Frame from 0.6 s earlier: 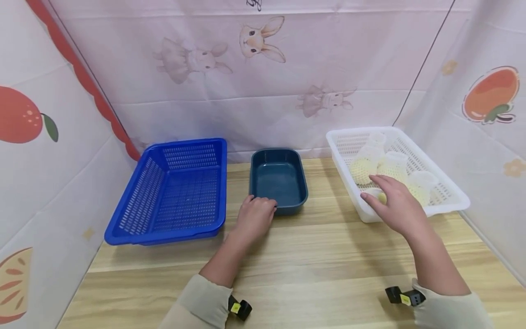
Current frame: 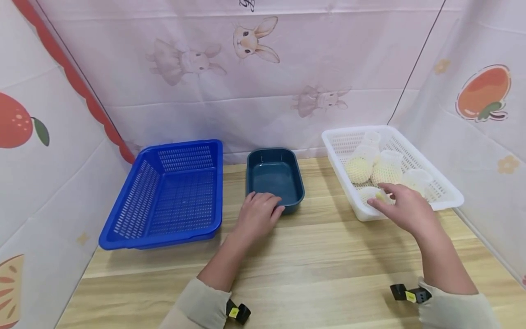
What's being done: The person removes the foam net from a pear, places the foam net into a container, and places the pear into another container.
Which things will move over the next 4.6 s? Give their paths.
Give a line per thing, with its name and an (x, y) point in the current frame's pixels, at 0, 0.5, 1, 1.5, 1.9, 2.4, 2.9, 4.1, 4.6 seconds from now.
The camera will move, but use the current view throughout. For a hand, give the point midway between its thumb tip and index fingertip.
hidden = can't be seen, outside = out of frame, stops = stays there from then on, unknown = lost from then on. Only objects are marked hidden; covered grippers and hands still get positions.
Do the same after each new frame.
yellow pear: (373, 196) (373, 196) (367, 196) (369, 194) (366, 194) (366, 194) (369, 191) (299, 233) (287, 239)
white foam net: (369, 195) (368, 196) (369, 193) (370, 189) (366, 188) (366, 189) (371, 183) (298, 223) (286, 230)
left hand: (279, 204) (293, 214) (300, 223) (302, 229) (302, 230) (315, 234) (320, 230) (295, 223) (285, 232)
right hand: (369, 192) (370, 194) (374, 186) (369, 177) (361, 183) (369, 181) (380, 168) (301, 212) (290, 221)

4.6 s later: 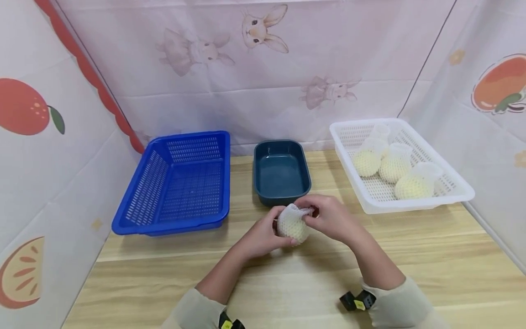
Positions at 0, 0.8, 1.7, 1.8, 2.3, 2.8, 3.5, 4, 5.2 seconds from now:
white foam net: (293, 221) (290, 223) (289, 224) (289, 224) (290, 222) (290, 221) (290, 217) (290, 215) (294, 206)
left hand: (291, 224) (286, 215) (285, 217) (285, 216) (287, 215) (289, 212) (287, 208) (284, 210) (290, 198)
right hand: (296, 212) (294, 220) (293, 219) (293, 218) (293, 214) (291, 212) (288, 209) (290, 210) (289, 200)

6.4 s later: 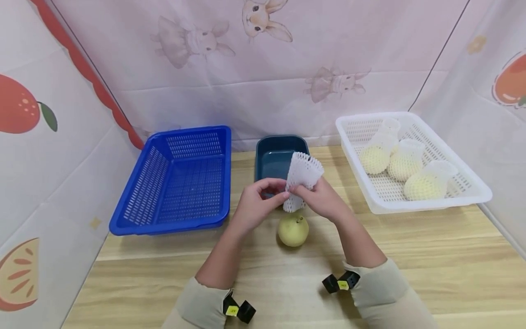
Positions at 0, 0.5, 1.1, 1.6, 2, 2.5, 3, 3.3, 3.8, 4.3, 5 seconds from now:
white foam net: (302, 180) (302, 180) (299, 178) (287, 164) (287, 158) (288, 163) (290, 169) (285, 170) (283, 172) (278, 179) (272, 178)
left hand: (284, 187) (287, 189) (294, 178) (277, 163) (271, 163) (265, 163) (281, 184) (284, 189) stops
right hand: (286, 182) (282, 184) (278, 192) (286, 184) (296, 168) (298, 172) (294, 180) (291, 184) (288, 174) (290, 182) (283, 184)

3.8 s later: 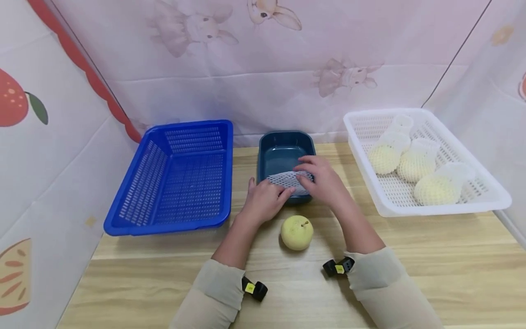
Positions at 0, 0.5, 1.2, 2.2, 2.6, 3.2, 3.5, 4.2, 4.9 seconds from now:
yellow pear: (297, 233) (297, 233) (297, 233) (297, 233) (299, 236) (297, 234) (294, 231) (278, 215) (260, 195)
white foam net: (288, 182) (283, 187) (277, 185) (275, 186) (277, 192) (280, 196) (292, 200) stops
left hand: (286, 190) (287, 190) (285, 191) (295, 208) (303, 223) (299, 221) (294, 216) (277, 194) (264, 185)
right hand: (292, 174) (293, 182) (287, 184) (285, 189) (285, 186) (287, 181) (286, 193) (268, 208) (255, 193)

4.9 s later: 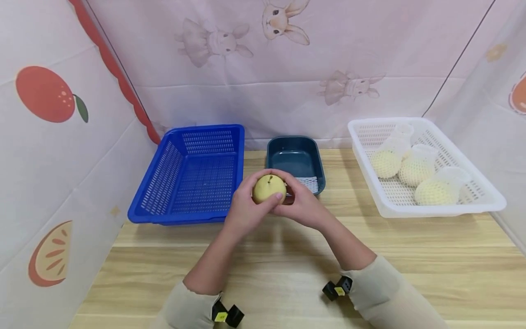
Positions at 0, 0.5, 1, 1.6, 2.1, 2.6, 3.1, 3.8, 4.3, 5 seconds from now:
yellow pear: (269, 190) (226, 177) (218, 190) (221, 200) stops
left hand: (273, 181) (230, 167) (223, 183) (225, 199) (226, 198) (239, 176) (293, 196) (298, 198) (299, 197) (298, 193)
right hand: (264, 189) (277, 189) (283, 199) (284, 197) (285, 197) (285, 196) (302, 193) (438, 163) (446, 176) (445, 173)

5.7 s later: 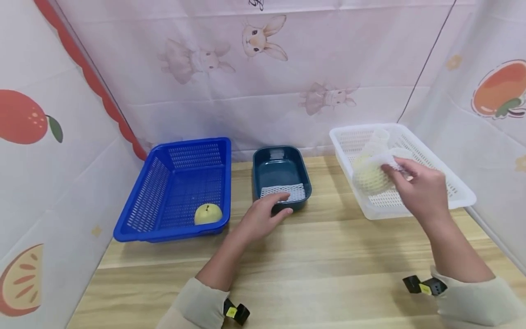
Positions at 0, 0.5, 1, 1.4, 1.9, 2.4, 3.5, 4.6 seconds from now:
pear wrapped in white foam net: (374, 175) (309, 214) (287, 227) stops
left hand: (289, 201) (285, 204) (281, 212) (278, 213) (278, 210) (280, 208) stops
right hand: (382, 165) (311, 199) (282, 213) (284, 211) (291, 208) (287, 207) (284, 208) (282, 207)

